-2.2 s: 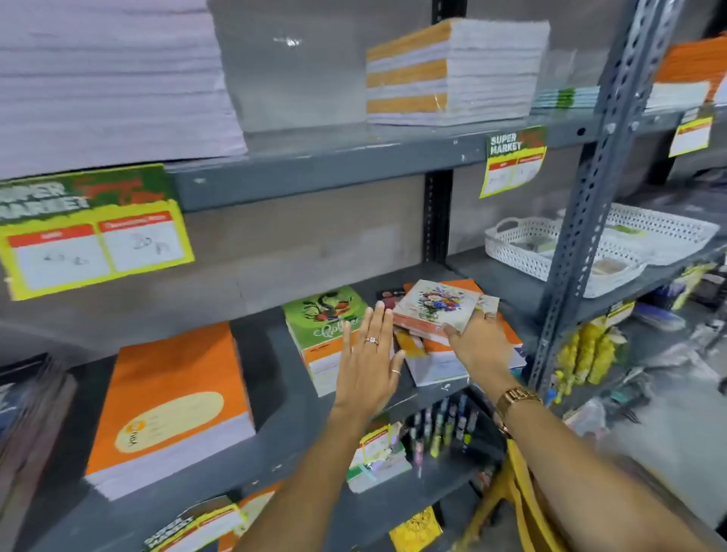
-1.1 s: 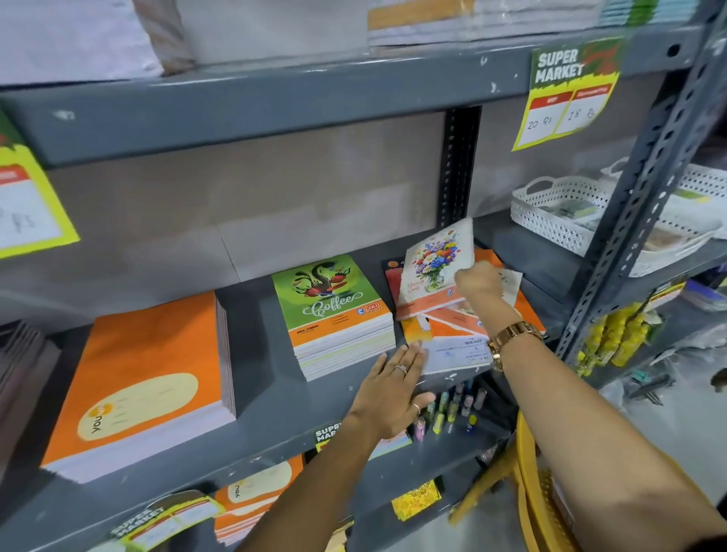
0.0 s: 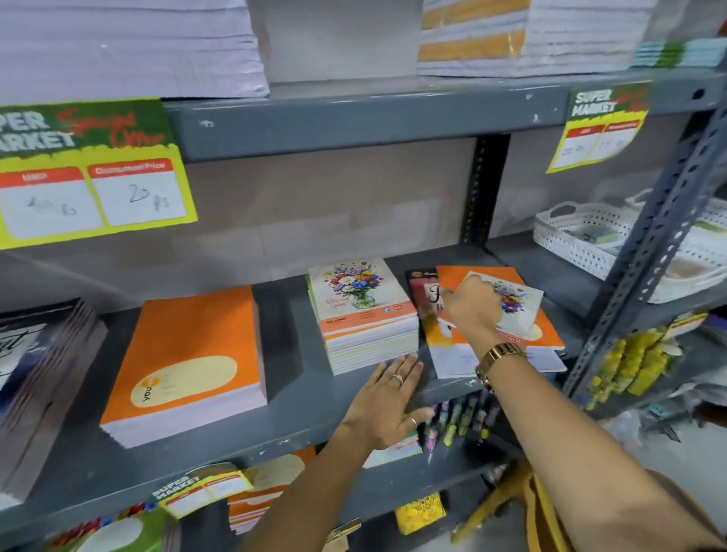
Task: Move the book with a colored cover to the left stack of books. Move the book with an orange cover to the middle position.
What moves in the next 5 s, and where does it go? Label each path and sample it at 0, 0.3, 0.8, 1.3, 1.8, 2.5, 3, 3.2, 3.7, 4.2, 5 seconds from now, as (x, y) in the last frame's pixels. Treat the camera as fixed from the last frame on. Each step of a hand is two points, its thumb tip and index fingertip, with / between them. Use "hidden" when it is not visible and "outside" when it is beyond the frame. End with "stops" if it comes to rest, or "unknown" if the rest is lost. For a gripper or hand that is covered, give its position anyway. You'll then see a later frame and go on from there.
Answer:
floral cover notebook: (507, 305) (497, 301) (493, 298) (449, 230) (355, 291) stops
orange cover notebook: (511, 321) (511, 321) (511, 321) (511, 321) (511, 321) (502, 300) (508, 298) (507, 294) (489, 249) (300, 268) (184, 343)
left hand: (430, 406)/(419, 357) (465, 393)/(455, 347) (467, 399)/(457, 351) (421, 412)/(419, 367) (398, 422)/(394, 373) (469, 365)/(458, 335) (475, 343)/(453, 320) (466, 328)/(455, 316) (432, 296)/(445, 289) (255, 314)/(263, 308) (126, 402)/(126, 414)
right hand: (444, 286)/(466, 291) (494, 317)/(521, 325) (499, 321)/(510, 323) (485, 246)/(489, 238) (399, 289)/(397, 292) (536, 329)/(542, 331) (539, 323)/(540, 330) (543, 317)/(542, 312) (533, 284)/(541, 282) (364, 290)/(368, 283) (229, 367)/(252, 345)

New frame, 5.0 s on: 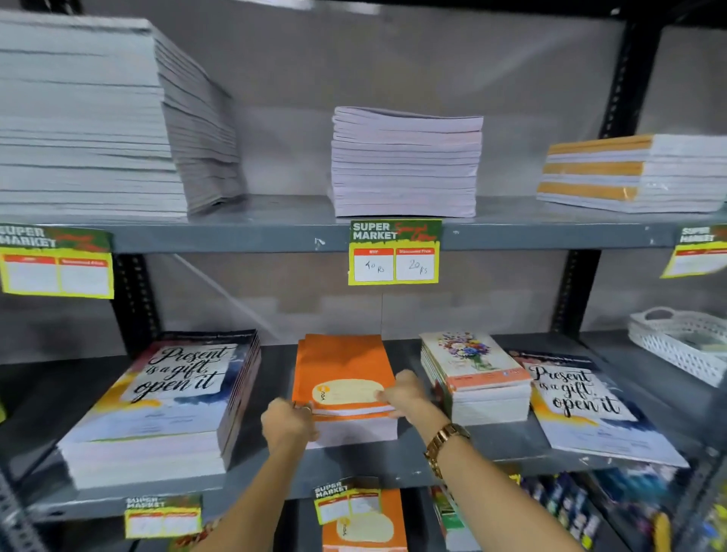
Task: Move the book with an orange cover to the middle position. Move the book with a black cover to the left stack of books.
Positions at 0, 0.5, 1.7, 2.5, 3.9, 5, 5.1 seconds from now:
dark 'Present is a gift' notebook: (585, 404) (585, 404) (594, 397) (473, 337) (168, 376) (172, 381) (171, 381)
left hand: (307, 409)/(303, 419) (433, 384)/(430, 386) (559, 436)/(564, 422) (425, 378)/(436, 365) (86, 417)/(89, 415) (130, 432)/(138, 400) (131, 433)/(138, 400)
right hand: (378, 398)/(391, 385) (506, 380)/(507, 360) (662, 441)/(668, 449) (536, 364)/(537, 367) (220, 415)/(216, 413) (204, 427)/(200, 394) (204, 428)/(200, 394)

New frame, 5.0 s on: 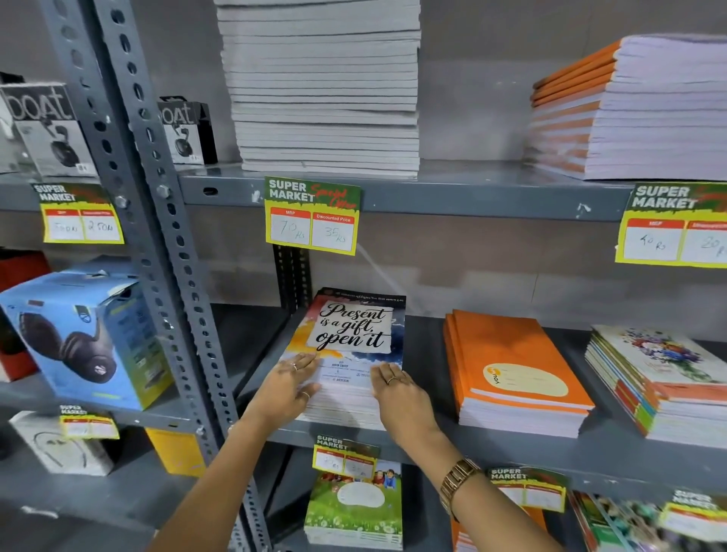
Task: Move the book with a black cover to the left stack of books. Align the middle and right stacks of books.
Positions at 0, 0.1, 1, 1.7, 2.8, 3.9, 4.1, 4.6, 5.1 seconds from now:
left hand: (318, 379)/(319, 350) (319, 379)/(320, 350) (339, 380)/(317, 351) (493, 409)/(484, 359) (479, 397)/(476, 363) (476, 398)/(473, 365) (478, 399)/(473, 366) (465, 401)/(474, 363) (555, 393)/(539, 350)
right hand: (380, 386)/(373, 355) (381, 387)/(374, 354) (422, 384)/(422, 361) (540, 399)/(554, 367) (544, 404)/(541, 371) (544, 407)/(537, 373) (542, 408)/(538, 373) (571, 416)/(542, 370) (644, 392)/(649, 351)

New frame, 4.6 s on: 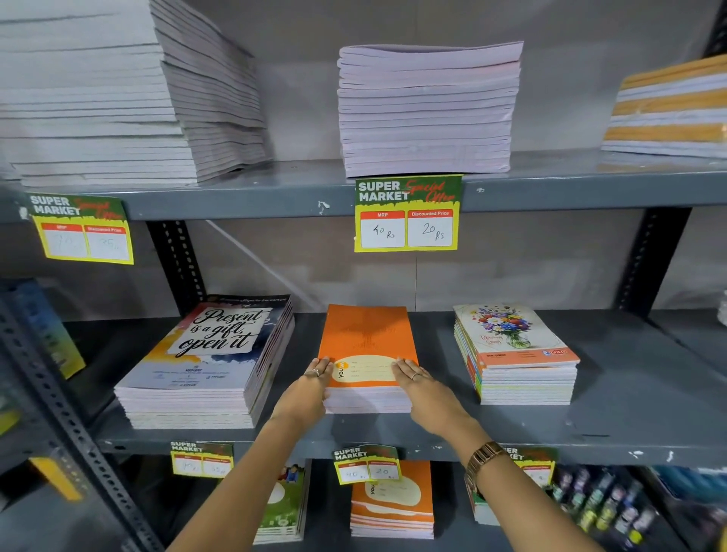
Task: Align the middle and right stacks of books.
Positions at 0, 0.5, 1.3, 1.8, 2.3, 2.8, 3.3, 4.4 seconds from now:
left hand: (317, 390)/(330, 353) (393, 373)/(384, 335) (498, 363)/(481, 330) (494, 360)/(476, 327) (494, 369)/(478, 332) (500, 364)/(489, 334) stops
right hand: (415, 392)/(391, 353) (467, 363)/(474, 326) (548, 356)/(560, 339) (541, 358)/(552, 343) (542, 365)/(556, 346) (556, 364)/(562, 345) (569, 365)/(567, 345) (576, 366)/(566, 343)

